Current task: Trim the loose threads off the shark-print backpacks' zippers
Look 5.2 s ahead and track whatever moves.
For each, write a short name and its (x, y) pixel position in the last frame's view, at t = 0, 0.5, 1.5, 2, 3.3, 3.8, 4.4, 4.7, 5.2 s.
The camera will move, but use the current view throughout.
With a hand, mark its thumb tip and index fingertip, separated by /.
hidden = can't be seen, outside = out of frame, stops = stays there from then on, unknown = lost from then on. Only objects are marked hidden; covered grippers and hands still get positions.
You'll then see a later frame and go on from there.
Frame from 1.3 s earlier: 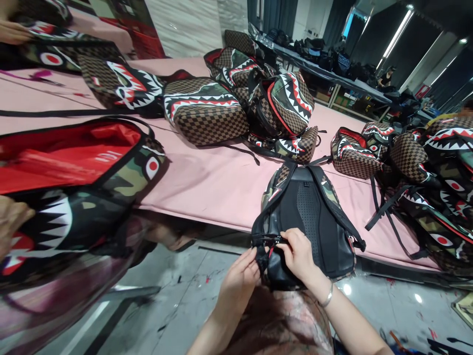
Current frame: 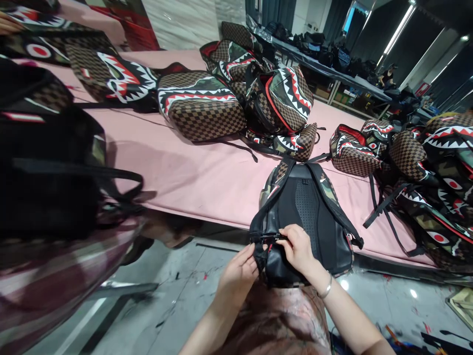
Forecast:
shark-print backpack with black padded back: (304, 223) (304, 222) (304, 224) (307, 223) (312, 224) (311, 221) stops
black thread snips with red ribbon: (272, 238) (271, 237) (288, 231) (265, 241) (284, 241) (265, 274) (269, 271) (277, 292) (279, 244)
left hand: (256, 247)/(261, 242) (258, 247)/(262, 241) (258, 249)/(259, 246) (261, 249)/(259, 246) (225, 285)/(220, 245) (252, 286)/(245, 244) (257, 283)/(250, 245) (257, 273)/(261, 251) (262, 275)/(258, 287)
right hand: (281, 239)/(278, 235) (279, 238)/(276, 239) (285, 230)/(286, 227) (275, 243)/(271, 240) (281, 249)/(281, 239) (273, 278)/(263, 274) (275, 274)/(269, 272) (273, 283)/(265, 279) (274, 252)/(277, 243)

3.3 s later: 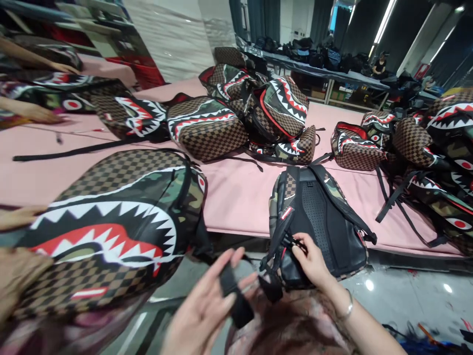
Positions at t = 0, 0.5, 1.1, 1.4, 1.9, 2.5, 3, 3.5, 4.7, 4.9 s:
black thread snips with red ribbon: (294, 243) (278, 276) (282, 273) (291, 292) (289, 246) (280, 268) (277, 266) (288, 259) (310, 232) (310, 223)
left hand: (241, 289)/(233, 254) (266, 288)/(256, 250) (271, 284)/(261, 250) (270, 275)/(273, 255) (274, 277)/(273, 288) (273, 276)/(273, 291) (263, 280)/(265, 277) (268, 273)/(270, 282) (259, 238)/(261, 240) (284, 211)/(286, 204)
right hand: (292, 251)/(291, 241) (286, 279)/(276, 276) (287, 275)/(281, 273) (287, 284)/(279, 280) (284, 254)/(286, 245) (285, 269)/(284, 269) (284, 267)/(283, 267) (291, 262)/(290, 264) (309, 235)/(309, 235) (309, 226)/(309, 225)

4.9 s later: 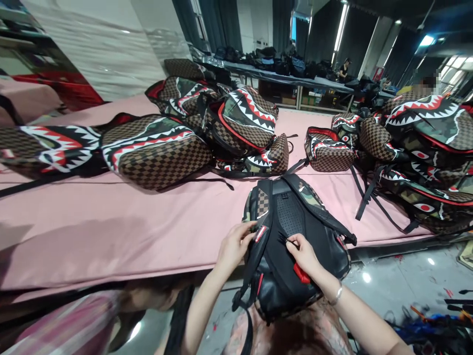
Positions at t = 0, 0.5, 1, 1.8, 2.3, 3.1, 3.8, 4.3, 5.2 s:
shark-print backpack with black padded back: (295, 243) (292, 242) (291, 246) (283, 243) (281, 239) (276, 238) stops
black thread snips with red ribbon: (288, 240) (274, 231) (272, 222) (262, 215) (268, 216) (256, 222) (248, 224) (255, 220) (252, 224)
left hand: (257, 233)/(259, 225) (265, 223)/(265, 225) (247, 216)/(252, 218) (225, 236)/(223, 234) (252, 247)/(253, 243) (247, 250)/(251, 244) (245, 250)/(250, 244) (238, 248)/(246, 243) (239, 248)/(245, 244)
right hand: (288, 244)/(288, 243) (273, 237)/(275, 235) (272, 224)/(273, 226) (269, 216)/(266, 213) (271, 217)/(268, 215) (261, 223)/(259, 221) (249, 224)/(250, 222) (260, 219)/(259, 218) (255, 224)/(256, 222)

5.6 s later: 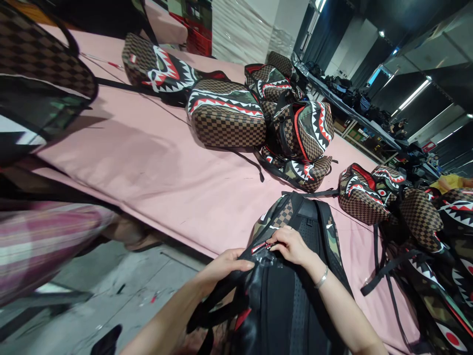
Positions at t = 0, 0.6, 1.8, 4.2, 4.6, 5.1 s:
shark-print backpack with black padded back: (291, 276) (291, 280) (294, 289) (250, 292) (253, 295) (253, 291)
black thread snips with red ribbon: (268, 246) (292, 257) (294, 263) (296, 318) (300, 297) outside
left hand: (255, 266)/(258, 261) (245, 245)/(251, 231) (269, 270)/(268, 271) (283, 293)/(279, 296) (289, 300)/(283, 301) outside
right hand: (267, 249)/(268, 247) (294, 260)/(294, 255) (299, 268)/(298, 266) (294, 322)/(296, 318) (303, 301)/(305, 302) outside

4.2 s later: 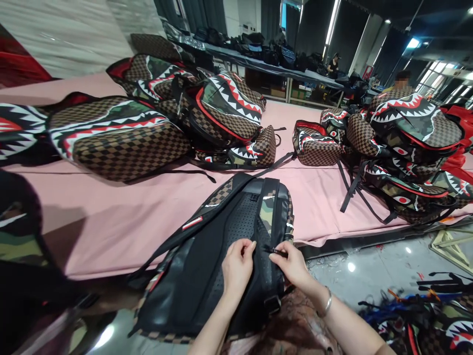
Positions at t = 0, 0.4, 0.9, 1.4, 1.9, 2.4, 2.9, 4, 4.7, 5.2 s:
shark-print backpack with black padded back: (222, 258) (223, 258) (224, 256) (215, 260) (209, 264) (211, 264) (212, 261) (217, 259) (219, 259) (214, 260)
black thread snips with red ribbon: (275, 251) (271, 238) (294, 289) (289, 294) (278, 281) (276, 277) (286, 297) (269, 270) (283, 271) (276, 286)
left hand: (253, 243)/(253, 248) (258, 244)/(257, 248) (271, 287)/(271, 276) (266, 283)/(271, 287) (253, 285)/(260, 289) (253, 285)/(256, 293) (239, 266)/(251, 276) (248, 264)/(255, 265) (243, 262)/(249, 261) (250, 319)/(267, 300)
right hand: (273, 254)/(276, 252) (274, 240)/(276, 239) (286, 303)/(288, 288) (272, 306)/(276, 294) (281, 285)/(283, 278) (275, 283)/(281, 278) (275, 303)/(274, 287) (276, 268)/(275, 267) (279, 281)/(278, 270) (255, 290)/(266, 295)

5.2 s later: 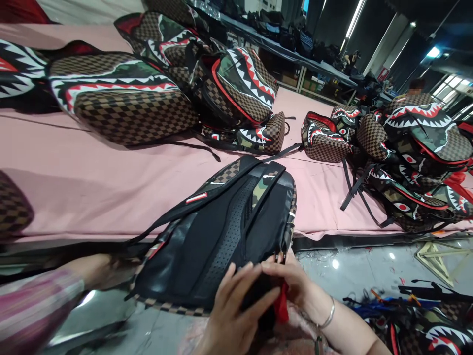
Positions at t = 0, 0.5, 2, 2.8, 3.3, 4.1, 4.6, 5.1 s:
black thread snips with red ribbon: (281, 271) (271, 292) (262, 247) (239, 272) (295, 243) (280, 260) (273, 233) (256, 240)
left hand: (253, 299)/(271, 284) (160, 288)/(174, 282) (236, 290)/(234, 276) (231, 288)/(230, 278) (209, 280)/(212, 305) (247, 248)/(242, 251) (253, 245)/(249, 246) (260, 265)/(252, 264)
right hand: (261, 272)/(269, 278) (262, 298)/(268, 294) (243, 254)/(252, 260) (251, 273)/(245, 271) (289, 248)/(288, 237) (268, 255)/(261, 249) (260, 242)/(267, 250) (245, 250)/(255, 258)

